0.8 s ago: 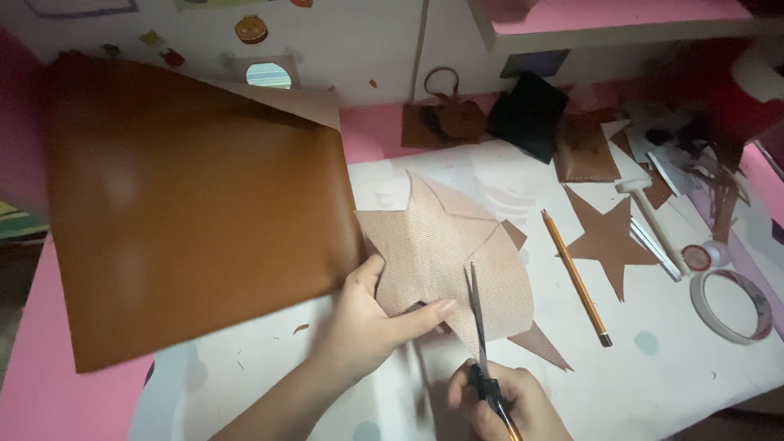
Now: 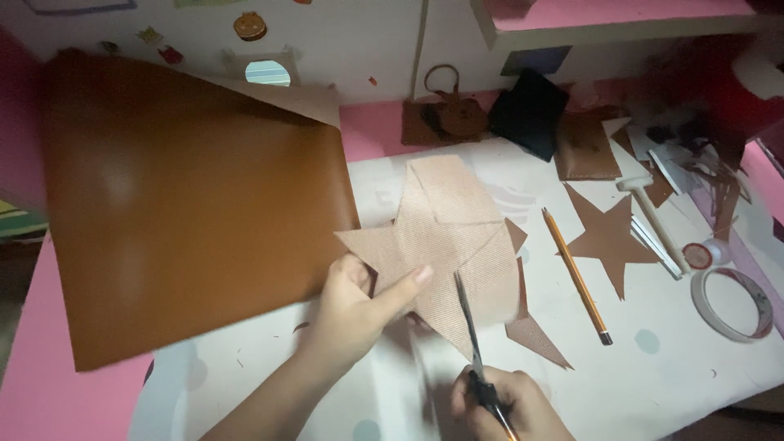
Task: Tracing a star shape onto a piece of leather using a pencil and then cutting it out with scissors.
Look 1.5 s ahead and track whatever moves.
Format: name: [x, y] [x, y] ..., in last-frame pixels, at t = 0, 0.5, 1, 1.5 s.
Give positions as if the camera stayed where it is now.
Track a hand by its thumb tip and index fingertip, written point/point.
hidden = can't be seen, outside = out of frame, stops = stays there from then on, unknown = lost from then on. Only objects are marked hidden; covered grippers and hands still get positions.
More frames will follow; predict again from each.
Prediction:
beige-backed leather piece with traced star: [441, 251] [448, 266] [456, 273] [454, 274]
left hand: [427, 273]/[425, 267] [444, 292]/[438, 285] [451, 302]/[452, 264] [454, 305]/[450, 280]
right hand: [469, 405]/[466, 418] [487, 401]/[462, 418] [492, 400]/[463, 412] [474, 406]/[469, 411]

